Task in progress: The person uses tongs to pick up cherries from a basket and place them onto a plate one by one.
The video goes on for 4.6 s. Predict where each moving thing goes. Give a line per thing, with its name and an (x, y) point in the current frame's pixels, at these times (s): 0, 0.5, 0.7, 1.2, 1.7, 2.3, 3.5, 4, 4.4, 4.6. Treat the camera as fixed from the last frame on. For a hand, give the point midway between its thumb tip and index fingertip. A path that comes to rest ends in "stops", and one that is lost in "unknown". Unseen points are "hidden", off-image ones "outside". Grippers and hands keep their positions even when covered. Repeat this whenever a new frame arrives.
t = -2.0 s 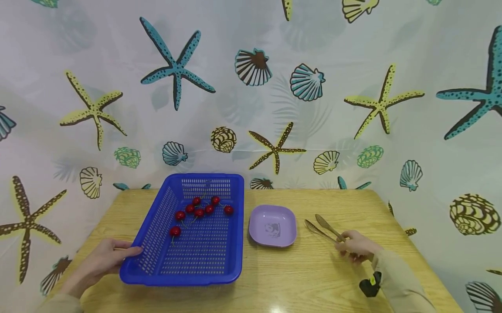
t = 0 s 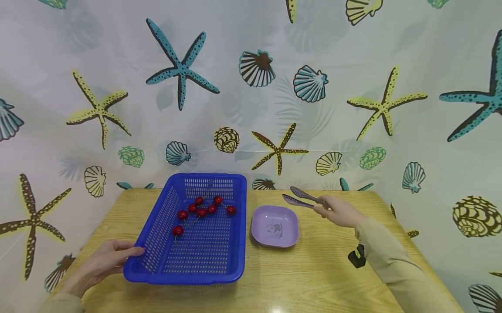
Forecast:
gray tongs: (309, 201) (286, 188) (279, 188) (261, 185) (244, 187) (231, 196) hidden hidden hidden (229, 200)
right hand: (312, 205) (291, 191) (285, 189) (271, 188) (254, 187) (238, 191) unknown

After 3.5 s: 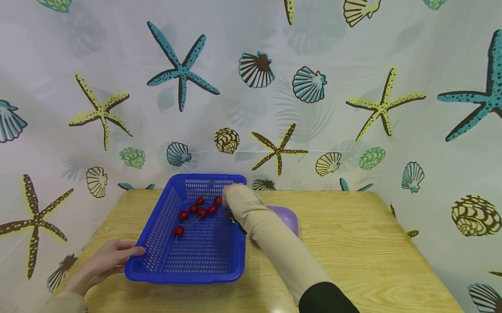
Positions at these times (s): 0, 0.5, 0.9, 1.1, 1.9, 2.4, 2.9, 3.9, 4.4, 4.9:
gray tongs: hidden hidden hidden (229, 200) (251, 202) (268, 207) (280, 217) stops
red cherry: (231, 215) hidden hidden hidden (235, 193) (255, 195) (267, 206) (271, 217) (270, 221) (270, 221)

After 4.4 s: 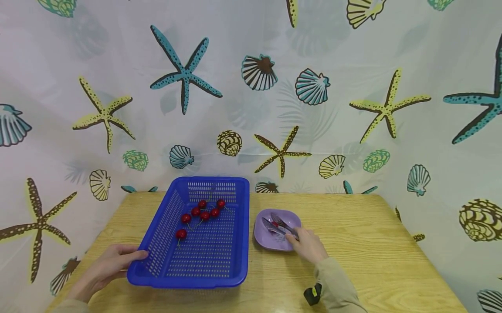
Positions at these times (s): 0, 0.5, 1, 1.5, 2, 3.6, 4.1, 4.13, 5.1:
gray tongs: (282, 227) (282, 224) (282, 220) (279, 215) (273, 213) (222, 223) (205, 227) (204, 227) (188, 230)
right hand: (288, 233) (288, 231) (288, 224) (285, 222) (278, 220) (235, 224) (220, 223) (219, 223) (202, 217)

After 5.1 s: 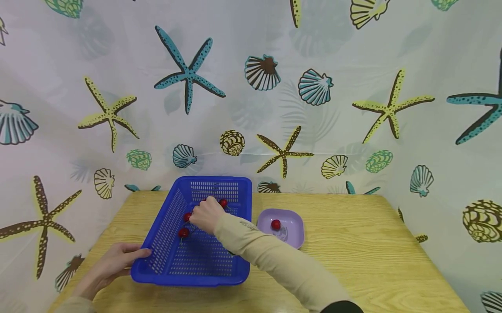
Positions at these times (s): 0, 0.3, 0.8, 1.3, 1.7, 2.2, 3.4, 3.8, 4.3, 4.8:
gray tongs: (191, 229) (189, 229) (189, 231) (194, 226) (199, 214) (215, 205) (266, 206) (289, 212) (301, 222) (300, 228)
red cherry: (184, 233) (184, 233) (185, 232) (189, 228) (185, 218) (194, 201) (250, 192) (274, 198) (289, 209) (288, 217)
right hand: (205, 216) (201, 217) (201, 220) (206, 217) (211, 212) (223, 204) (270, 210) (291, 215) (304, 226) (305, 232)

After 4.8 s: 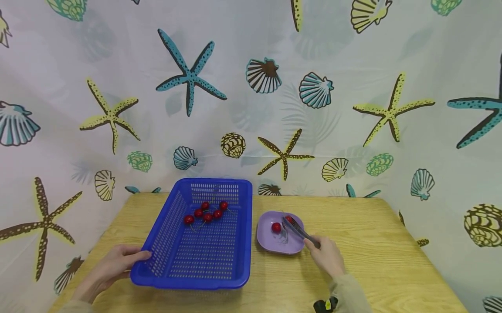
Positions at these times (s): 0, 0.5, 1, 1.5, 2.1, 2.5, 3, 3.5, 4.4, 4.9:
gray tongs: (300, 230) (300, 232) (299, 232) (300, 230) (298, 225) (298, 217) (291, 211) (281, 203) (252, 201) (240, 204)
right hand: (305, 235) (305, 236) (304, 237) (305, 234) (303, 228) (303, 221) (295, 216) (287, 207) (258, 205) (248, 208)

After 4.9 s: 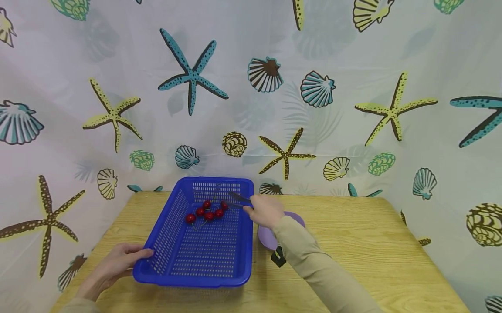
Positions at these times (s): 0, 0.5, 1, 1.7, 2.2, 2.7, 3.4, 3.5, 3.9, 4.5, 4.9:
gray tongs: (242, 203) (231, 203) (229, 206) (225, 209) (222, 209) (222, 209) (223, 207) (223, 206) (225, 205) (231, 208) (238, 212)
right hand: (250, 207) (239, 204) (237, 205) (233, 206) (231, 204) (230, 203) (231, 201) (230, 201) (232, 206) (239, 209) (246, 214)

